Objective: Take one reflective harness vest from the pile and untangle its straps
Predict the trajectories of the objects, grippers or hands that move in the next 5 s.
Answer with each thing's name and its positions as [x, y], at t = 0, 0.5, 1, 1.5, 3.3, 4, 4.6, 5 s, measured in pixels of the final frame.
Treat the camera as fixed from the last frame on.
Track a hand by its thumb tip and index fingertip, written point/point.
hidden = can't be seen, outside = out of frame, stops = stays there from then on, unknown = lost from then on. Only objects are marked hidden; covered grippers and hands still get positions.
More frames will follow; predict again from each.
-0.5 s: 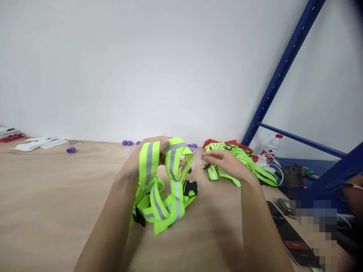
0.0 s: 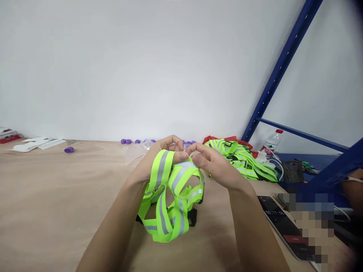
neon green reflective harness vest: [170, 193] [186, 187] [202, 184] [217, 178] [169, 195] [170, 196] [173, 195] [176, 187]
left hand: [193, 154]/[182, 154] [175, 143]/[185, 145] unknown
right hand: [187, 155]/[186, 159] [213, 147]/[217, 163] [244, 129]/[240, 147] [294, 123]/[276, 136] [175, 182]/[168, 176] [180, 166]/[182, 163] [173, 161]/[177, 165] [186, 154]/[188, 157]

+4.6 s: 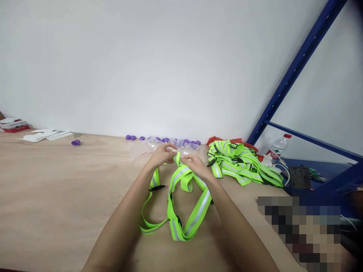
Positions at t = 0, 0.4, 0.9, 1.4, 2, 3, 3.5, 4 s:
neon green reflective harness vest: [178, 193] [182, 185] [184, 189] [185, 184] [189, 182] [182, 195] [183, 182] [194, 165]
left hand: [179, 153]/[176, 150] [173, 154]/[170, 153] [172, 161]/[170, 158] [172, 159]/[171, 158] [177, 173]/[173, 167] [172, 175]/[173, 173] [162, 147]/[158, 152] [158, 140]/[156, 139]
right hand: [180, 159]/[183, 164] [193, 153]/[195, 157] [186, 164]/[189, 162] [197, 153]/[197, 156] [212, 144]/[211, 144] [181, 177]/[179, 176] [198, 160]/[196, 161] [241, 135]/[243, 133]

